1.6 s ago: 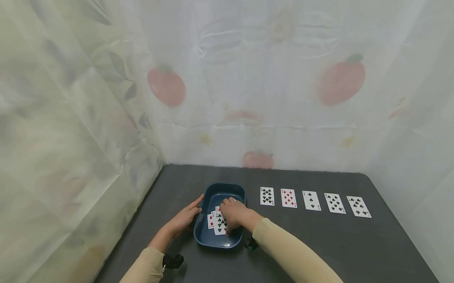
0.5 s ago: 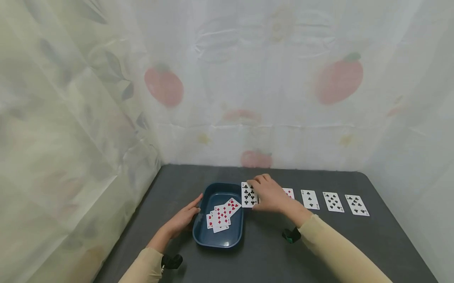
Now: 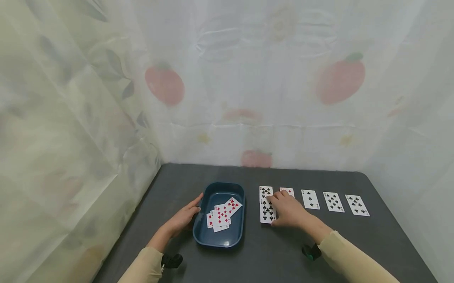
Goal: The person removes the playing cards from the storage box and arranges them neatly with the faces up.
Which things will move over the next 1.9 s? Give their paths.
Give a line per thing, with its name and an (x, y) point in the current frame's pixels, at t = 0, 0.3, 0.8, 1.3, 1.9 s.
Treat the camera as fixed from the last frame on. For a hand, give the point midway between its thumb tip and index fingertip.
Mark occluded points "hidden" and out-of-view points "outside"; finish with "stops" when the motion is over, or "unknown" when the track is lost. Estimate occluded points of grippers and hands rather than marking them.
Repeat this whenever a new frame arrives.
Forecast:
nine of clubs playing card: (267, 211) (267, 220) (266, 223) (266, 223) (266, 228)
right hand: (265, 212) (265, 222) (263, 226) (262, 223) (237, 207)

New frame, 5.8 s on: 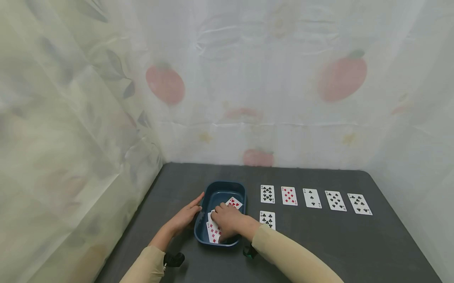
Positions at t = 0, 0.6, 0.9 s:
ten of diamonds playing card: (214, 232) (214, 231) (221, 217)
right hand: (209, 232) (211, 231) (217, 217)

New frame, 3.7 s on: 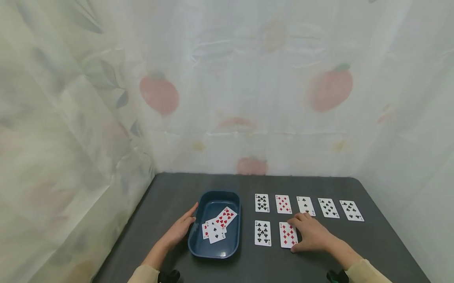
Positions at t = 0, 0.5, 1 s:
right hand: (284, 237) (284, 237) (277, 225)

